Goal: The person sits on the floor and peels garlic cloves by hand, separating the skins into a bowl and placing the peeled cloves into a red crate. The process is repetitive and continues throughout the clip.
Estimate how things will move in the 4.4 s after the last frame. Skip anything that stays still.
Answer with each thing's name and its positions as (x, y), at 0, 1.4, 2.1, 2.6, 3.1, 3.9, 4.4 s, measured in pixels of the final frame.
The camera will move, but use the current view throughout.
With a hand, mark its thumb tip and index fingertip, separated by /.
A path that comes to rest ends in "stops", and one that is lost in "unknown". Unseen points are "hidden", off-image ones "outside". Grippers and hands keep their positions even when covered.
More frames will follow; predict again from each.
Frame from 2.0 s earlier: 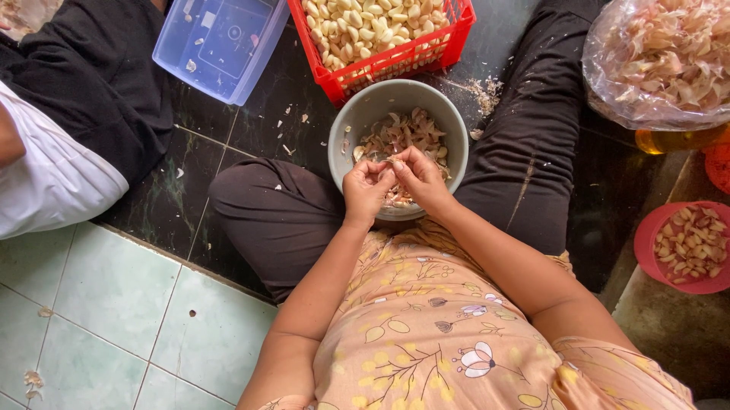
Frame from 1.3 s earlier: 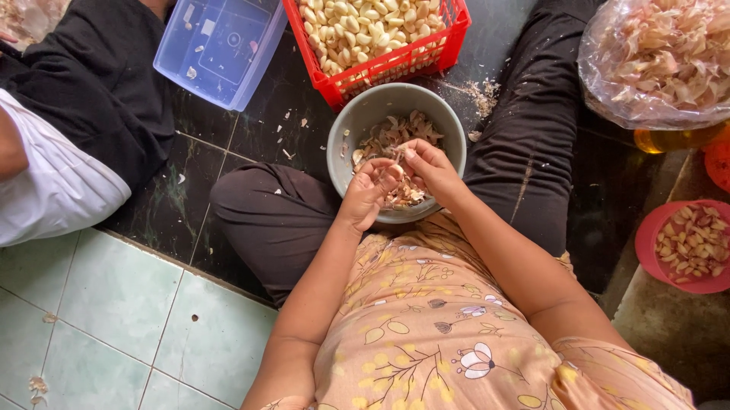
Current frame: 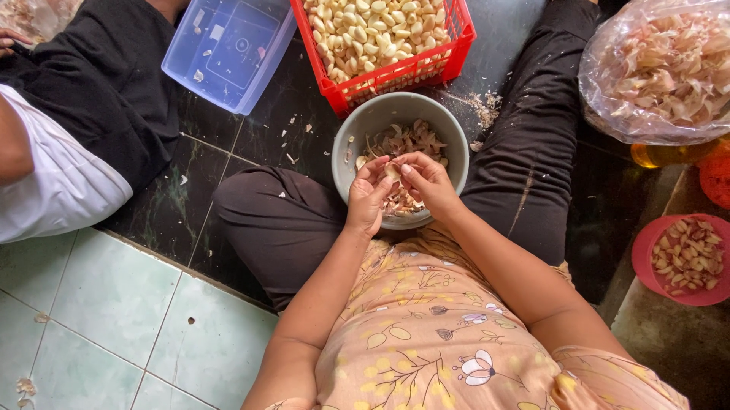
small metal peeling blade: hidden hidden (427, 159) (415, 161) (405, 178) (394, 182) hidden
left hand: (394, 176)/(385, 157) (402, 172)/(398, 156) (379, 185)/(376, 179) (385, 194)/(381, 190) (393, 179)/(389, 169) (395, 184)/(388, 184) (396, 192)/(392, 186)
right hand: (402, 167)/(396, 161) (434, 144)/(429, 135) (419, 166)/(419, 151) (416, 170)/(419, 156) (405, 180)/(395, 164) (392, 186)/(388, 177) (399, 178)/(399, 180)

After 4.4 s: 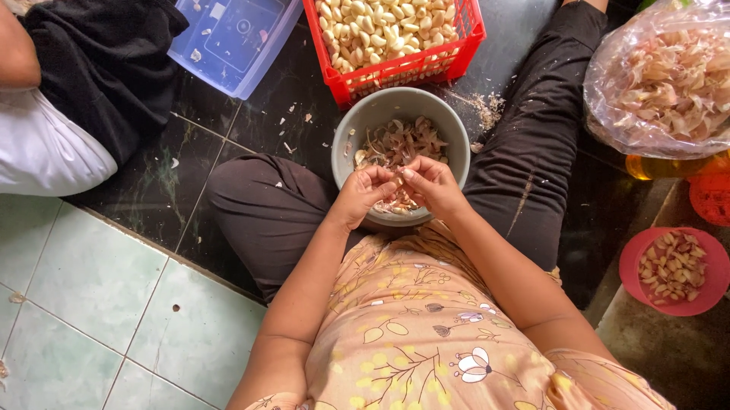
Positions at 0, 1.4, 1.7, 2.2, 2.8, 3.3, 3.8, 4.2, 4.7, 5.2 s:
handful of garlic skins: hidden hidden hidden hidden hidden (394, 140) (393, 148) (399, 146) (404, 140) (410, 132)
small metal peeling blade: hidden hidden hidden (423, 152) (399, 130) (406, 128) (408, 143) (417, 140) (422, 138) hidden
left hand: (398, 185)/(394, 178) (397, 171)/(392, 155) (393, 172)/(394, 158) (357, 108)/(358, 98) (338, 132)/(337, 125) (356, 141)/(357, 136) (382, 151)/(378, 150) (390, 155)/(382, 147) (400, 159)/(390, 148) (396, 155)/(393, 147)
right hand: (403, 170)/(403, 172) (412, 166)/(406, 157) (429, 154)/(423, 143) (416, 177)/(423, 148) (411, 147)/(408, 128) (400, 146)/(394, 133) (390, 163)/(383, 146) (393, 155)/(393, 142) (397, 140)/(404, 134) (412, 130)/(413, 127)

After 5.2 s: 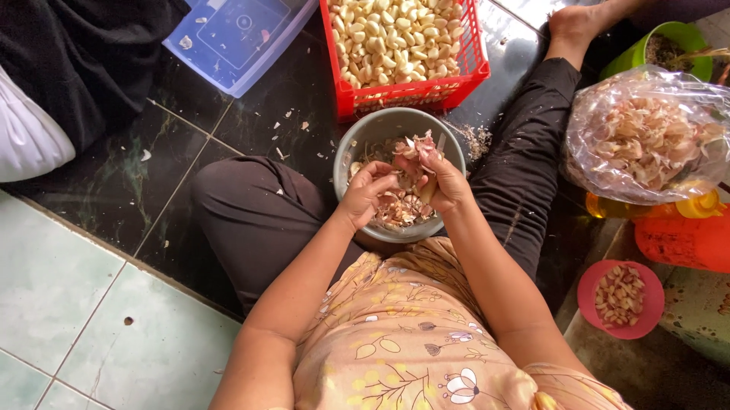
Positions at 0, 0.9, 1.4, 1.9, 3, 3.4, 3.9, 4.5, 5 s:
handful of garlic skins: (415, 156) (407, 153) (643, 118) hidden hidden hidden hidden hidden hidden
small metal peeling blade: hidden hidden hidden (719, 102) (401, 197) (397, 195) hidden hidden (397, 195)
left hand: (397, 177)/(394, 169) (405, 181)/(406, 172) (387, 193)/(390, 184) (378, 194)/(382, 188) (382, 193)/(375, 187) (381, 196)/(375, 194) (392, 204)/(386, 195) (395, 206)/(392, 187) (384, 189)/(378, 174)
right hand: (417, 154)/(418, 152) (409, 155)/(409, 153) (625, 108)/(640, 107) (679, 121)/(717, 111) (399, 201)/(391, 180) (395, 199)/(388, 185) (401, 191)/(400, 189) (413, 175)/(409, 166) (397, 198)/(395, 179)

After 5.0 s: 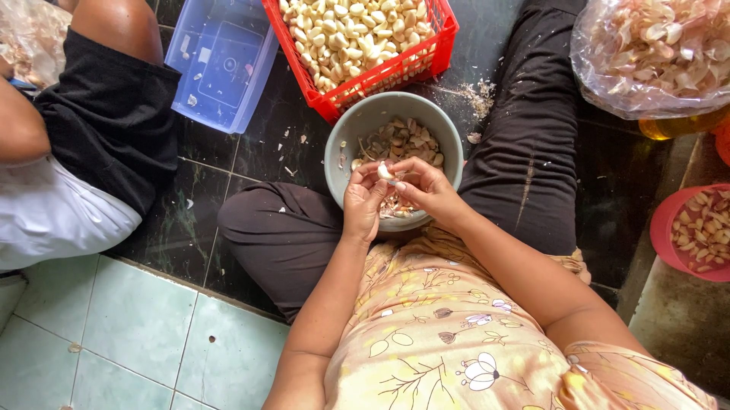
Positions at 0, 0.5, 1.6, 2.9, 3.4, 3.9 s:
left hand: (385, 179)/(377, 164) (390, 176)/(384, 161) (391, 181)/(387, 170) (390, 179)/(385, 176) (391, 184)/(386, 184) (396, 186)/(390, 187)
right hand: (394, 185)/(388, 167) (402, 169)/(394, 159) (415, 156)/(408, 142) (402, 183)/(389, 169) (400, 184)/(392, 178) (400, 180)/(399, 179)

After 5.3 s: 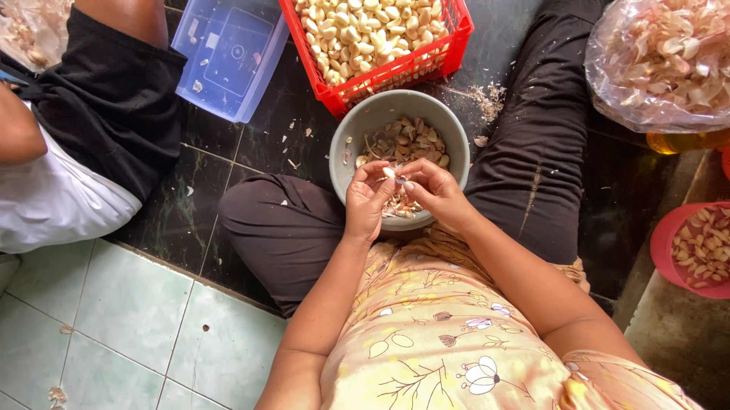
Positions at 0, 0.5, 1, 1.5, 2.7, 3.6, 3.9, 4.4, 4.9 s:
small metal peeling blade: (401, 179) (401, 178) (401, 176) (401, 175) hidden hidden (449, 142) (423, 156) (405, 177)
left hand: (394, 178)/(385, 163) (398, 181)/(393, 165) (398, 177)/(391, 168) (398, 179)/(390, 173) (385, 172)/(381, 167) (391, 136)/(386, 121) (423, 157)/(424, 153) (406, 162)/(400, 147) (398, 174)/(390, 165)
right hand: (402, 184)/(395, 169) (425, 159)/(419, 145) (410, 172)/(405, 164) (406, 177)/(400, 166) (403, 178)/(399, 162) (436, 147)/(428, 137) (437, 147)/(437, 144) (430, 162)/(423, 147) (406, 179)/(397, 162)

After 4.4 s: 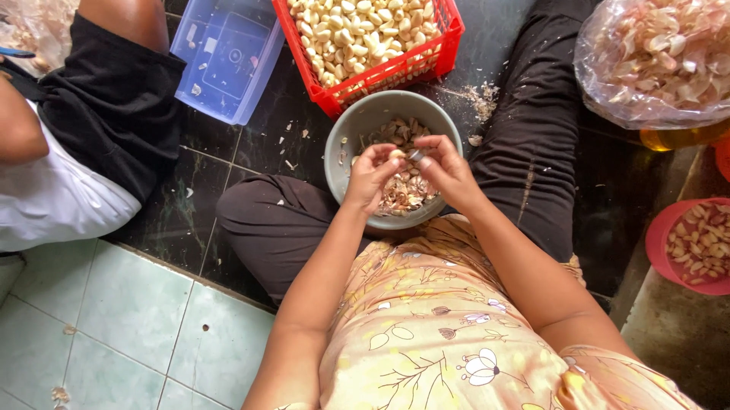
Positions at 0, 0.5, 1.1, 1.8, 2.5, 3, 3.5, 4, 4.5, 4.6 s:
garlic clove: (396, 156) (391, 169) (388, 179) (389, 171) (392, 178) (382, 175) stops
small metal peeling blade: (416, 155) (399, 176) (393, 182) hidden hidden (393, 178) (393, 176) hidden hidden hidden
left hand: (400, 162)/(394, 147) (392, 173)/(385, 165) (390, 181)/(386, 177) (392, 178)/(388, 170) (396, 186)/(392, 168) (392, 179)/(380, 172) (392, 178)/(377, 174) (391, 178)/(381, 171) (391, 179)/(381, 169) (388, 176)/(382, 163)
right hand: (423, 161)/(416, 146) (399, 178)/(391, 161) (392, 184)/(388, 174) (395, 171)/(396, 171) (410, 153)/(409, 144) (393, 181)/(386, 169) (394, 181)/(387, 166) (396, 170)/(391, 160) (395, 176)/(389, 168) (399, 167)/(394, 160)

